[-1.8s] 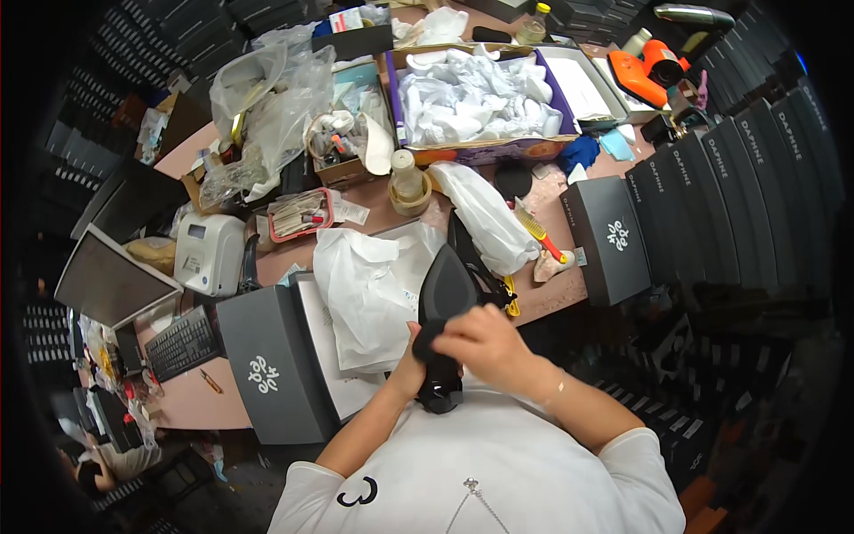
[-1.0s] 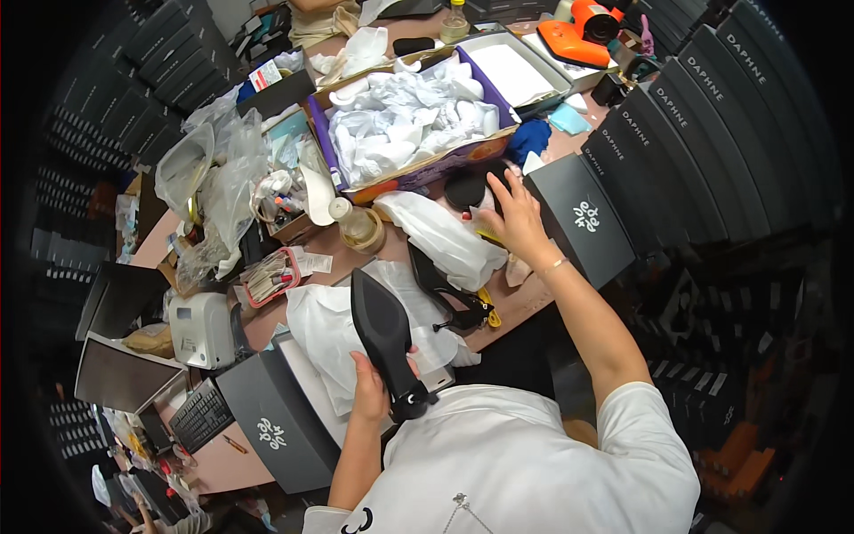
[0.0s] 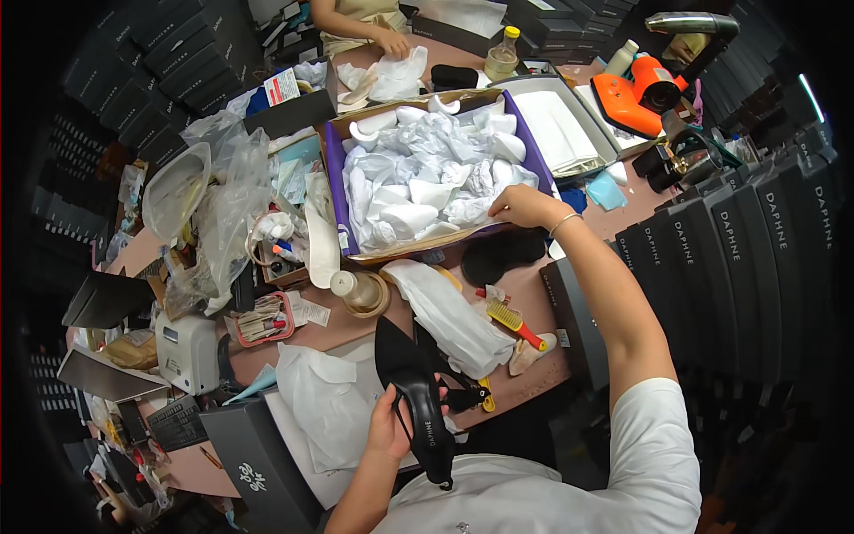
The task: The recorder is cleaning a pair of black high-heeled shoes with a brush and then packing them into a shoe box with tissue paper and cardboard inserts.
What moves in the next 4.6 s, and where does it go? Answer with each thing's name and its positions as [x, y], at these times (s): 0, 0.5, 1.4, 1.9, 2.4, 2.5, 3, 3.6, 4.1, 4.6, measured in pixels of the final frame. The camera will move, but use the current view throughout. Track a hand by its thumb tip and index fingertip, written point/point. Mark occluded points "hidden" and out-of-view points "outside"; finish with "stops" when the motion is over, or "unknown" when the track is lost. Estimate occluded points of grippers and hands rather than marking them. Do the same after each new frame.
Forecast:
black slingback high-heeled shoe: [414, 394] [421, 389] [398, 411] [398, 405] [408, 403] [406, 407] [413, 428] [393, 404] [376, 409] [376, 409]
white tissue shoe bag: [452, 318] [452, 318] [442, 314] [534, 287] [534, 287] [534, 287] [534, 287] [507, 287] [483, 294] [483, 294]
white tissue paper sheet: [324, 400] [324, 400] [324, 400] [324, 400] [324, 400] [324, 400] [324, 400] [324, 400] [340, 386] [332, 404]
crumpled white paper wad: hidden hidden hidden [454, 324] [412, 402] [403, 404] [400, 411] hidden hidden hidden
left hand: [386, 383]/[426, 374] [388, 371]/[432, 365] [379, 400]/[409, 399] [369, 394]/[405, 389] [374, 397]/[415, 390] [385, 402]/[410, 390] [406, 420]/[431, 418] [377, 410]/[365, 391] [357, 421]/[339, 403] [330, 422]/[314, 404]
right hand: [503, 217]/[493, 209] [516, 199]/[507, 187] [460, 337]/[462, 294] [490, 319]/[482, 298] [421, 405]/[421, 387] [414, 413]/[416, 398] [405, 406]/[406, 369] [509, 305]/[516, 277] [502, 198]/[494, 179] [499, 370]/[486, 362]

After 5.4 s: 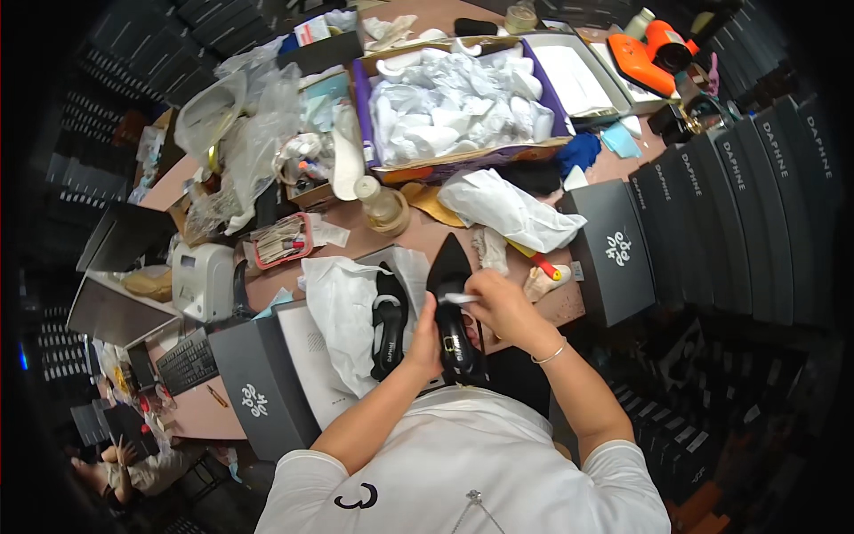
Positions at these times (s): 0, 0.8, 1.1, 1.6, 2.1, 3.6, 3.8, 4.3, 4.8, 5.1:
black slingback high-heeled shoe: [452, 310] [347, 362] [341, 365] [360, 350] [432, 357] [366, 272] [383, 274] [378, 160] [427, 250] [446, 338]
yellow cleaning brush: [494, 285] [494, 285] [494, 285] [494, 285] [494, 285] [529, 268] [511, 267] [582, 259] [553, 250] [538, 225]
crumpled white paper wad: [309, 280] [309, 280] [316, 282] [381, 328] [429, 319] hidden hidden hidden hidden hidden
white cardboard toe insert: [458, 298] [377, 322] [373, 325] [384, 312] [429, 308] [359, 220] [380, 218] [354, 126] [434, 213] hidden
dirty beige rag: [491, 250] [491, 250] [491, 250] [491, 250] [491, 250] [511, 251] [502, 252] [422, 189] [416, 164] [416, 164]
left hand: [430, 293]/[467, 312] [384, 345]/[405, 349] [361, 351]/[404, 354] [362, 337]/[413, 337] [417, 333]/[441, 349] [364, 249]/[402, 253] [382, 252]/[424, 243] [360, 145]/[385, 156] [433, 254]/[422, 236] [449, 340]/[431, 299]
right hand: [477, 302]/[478, 289] [343, 290]/[305, 265] [322, 279]/[315, 269] [397, 349]/[381, 328] [423, 318]/[427, 269] [521, 277]/[515, 271] [512, 277]/[505, 281] [576, 259]/[571, 262] [556, 271]/[564, 236] [543, 293]/[534, 263]

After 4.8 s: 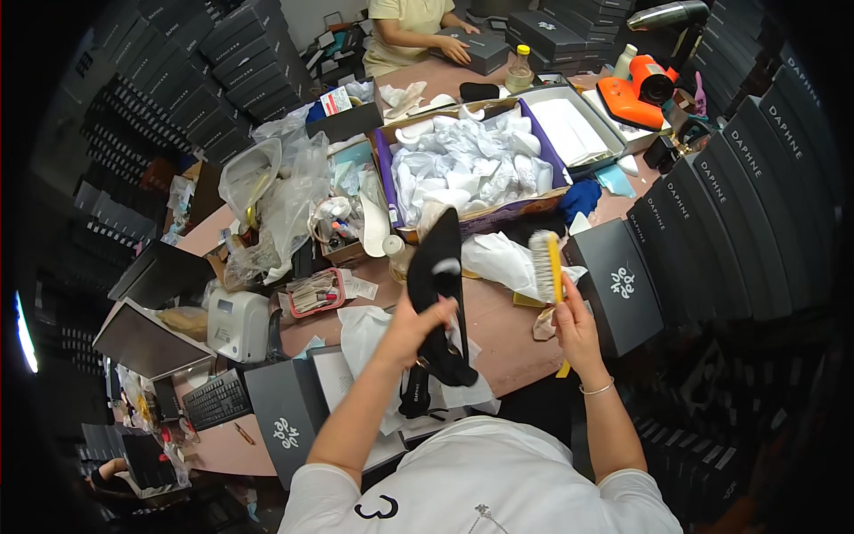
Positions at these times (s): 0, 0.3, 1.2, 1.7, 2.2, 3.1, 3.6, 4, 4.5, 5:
black slingback high-heeled shoe: [440, 294] [464, 359] [403, 375] [416, 342] [437, 354] [467, 395] [463, 389] [466, 384] [471, 366] [451, 381]
yellow cleaning brush: [552, 287] [537, 268] [438, 363] [418, 415] [502, 320] [498, 355] [501, 332] [508, 345] [535, 321] [490, 367]
white cardboard toe insert: [446, 266] hidden hidden [416, 316] [422, 329] hidden hidden hidden hidden hidden
left hand: [447, 300]/[437, 286] [467, 376]/[449, 342] [407, 372]/[427, 377] [397, 354]/[420, 352] [406, 345]/[401, 316] [455, 385]/[464, 389] [454, 379]/[463, 379] [450, 385]/[461, 357] [463, 408]/[468, 380] [439, 399]/[446, 382]
right hand: [557, 305]/[561, 274] [548, 326]/[536, 300] [490, 331]/[477, 305] [481, 371]/[464, 348] [462, 379]/[460, 353] [503, 391]/[490, 379] [512, 374]/[510, 356] [485, 371]/[482, 366] [526, 344]/[544, 298] [533, 382]/[522, 358]

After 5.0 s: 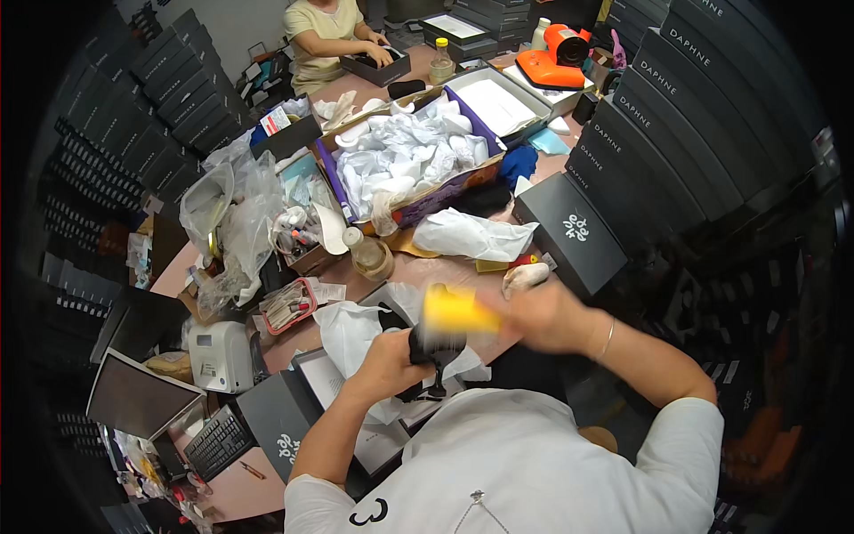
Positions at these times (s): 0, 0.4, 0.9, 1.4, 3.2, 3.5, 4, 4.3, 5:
black slingback high-heeled shoe: [394, 323] [394, 323] [394, 323] [394, 323] [394, 323] [394, 323] [414, 366] [420, 341] [419, 337]
black slingback high-heeled shoe: [435, 347] [409, 342] [370, 320] [356, 323] [477, 302] [463, 326] [453, 322] stops
yellow cleaning brush: [467, 312] [447, 283] [422, 355] [392, 342] [542, 271] [481, 334] [385, 316] [420, 291] [496, 248]
white cardboard toe insert: hidden hidden hidden hidden [455, 291] [462, 309] [467, 308] [469, 308] [477, 307]
left hand: [428, 368]/[430, 349] [432, 366]/[426, 341] [338, 297]/[356, 295] [347, 318]/[361, 311] [399, 377]/[404, 366] [414, 403]/[409, 391] [391, 368]/[400, 342] [411, 379]/[392, 329] [426, 365]/[415, 338]
right hand: [512, 318]/[494, 295] [494, 296]/[478, 270] [471, 363]/[449, 338] [433, 371]/[416, 343] [510, 325]/[515, 279] [493, 359]/[488, 319] [402, 374]/[376, 310] [429, 303]/[412, 306] [525, 274]/[511, 242]

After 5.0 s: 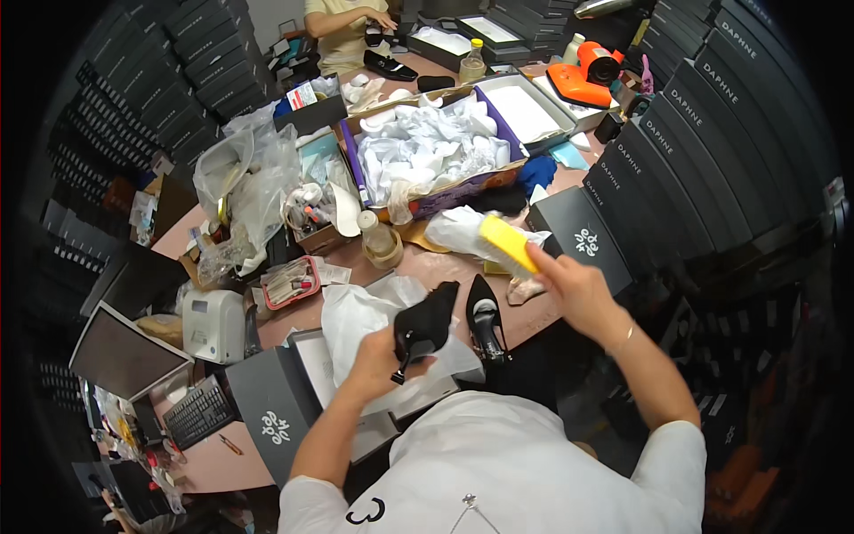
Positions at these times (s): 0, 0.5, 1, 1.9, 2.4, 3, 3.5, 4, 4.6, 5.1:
black slingback high-heeled shoe: [424, 327] [365, 320] [422, 320] [402, 314] [390, 328] [383, 326] [384, 317] [405, 349] [413, 268] [405, 324]
yellow cleaning brush: [515, 248] [483, 268] [451, 295] [433, 376] [481, 254] [452, 318] [426, 376] [425, 309] [432, 299] [413, 411]
white cardboard toe insert: [484, 306] [484, 306] [484, 306] [484, 306] [484, 306] [484, 306] [484, 306] [484, 306] [411, 235] [485, 304]
left hand: [428, 357]/[421, 327] [381, 321]/[381, 318] [388, 283]/[411, 278] [377, 289]/[408, 289] [355, 292]/[396, 293] [344, 312]/[387, 305] [399, 334]/[392, 314] [418, 367]/[416, 337] [388, 336]/[366, 302] [405, 333]/[436, 325]
right hand: [540, 279]/[530, 245] [515, 301]/[502, 266] [456, 343]/[459, 276] [482, 378]/[447, 374] [507, 282]/[495, 251] [494, 351]/[477, 317] [476, 401]/[443, 370] [485, 310]/[472, 270] [437, 353]/[446, 304] [469, 394]/[427, 379]

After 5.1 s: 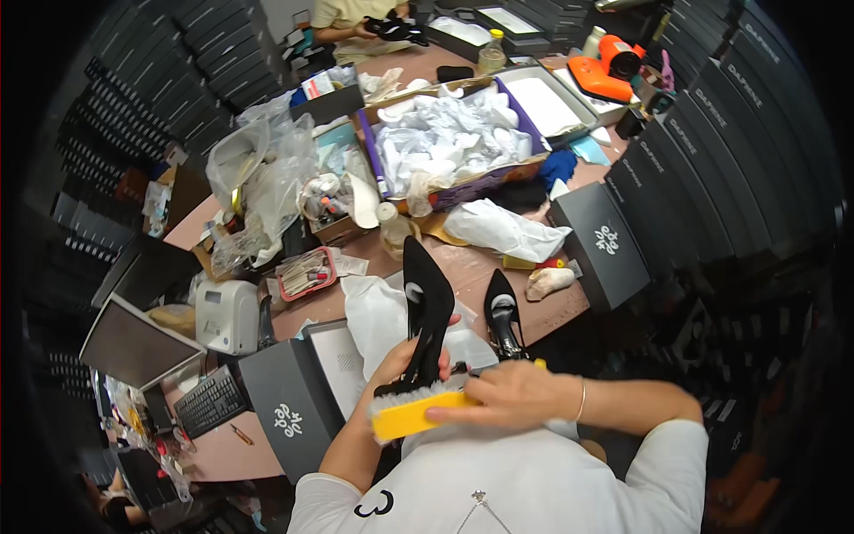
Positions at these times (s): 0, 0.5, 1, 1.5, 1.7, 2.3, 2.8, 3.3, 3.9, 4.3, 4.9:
black slingback high-heeled shoe: [422, 320] [421, 338] [416, 322] [449, 349] [432, 334] [429, 337] [418, 322] [441, 326] [427, 356] [420, 337] [424, 334]
black slingback high-heeled shoe: [503, 318] [503, 318] [503, 318] [503, 318] [503, 318] [503, 318] [503, 318] [537, 291] [482, 296] [485, 251] hidden
yellow cleaning brush: [430, 411] [460, 287] [520, 258] [490, 277] [486, 264] [473, 278] [486, 234] stops
left hand: [422, 329]/[452, 321] [416, 344]/[407, 317] [402, 349]/[395, 311] [402, 357]/[449, 336] [412, 359]/[427, 324] [427, 390]/[404, 337] [400, 348]/[418, 332] [418, 349]/[431, 341] [437, 384]/[451, 386] [418, 364]/[439, 357] [411, 333]/[429, 321]
right hand: [485, 393]/[444, 378] [531, 283]/[517, 253] [509, 278]/[515, 251] [498, 269]/[475, 280] [499, 301]/[490, 274] [509, 312]/[495, 281] [495, 333]/[513, 295] [519, 360]/[520, 330] [534, 384]/[484, 366] [532, 337]/[483, 329] [477, 399]/[453, 334]

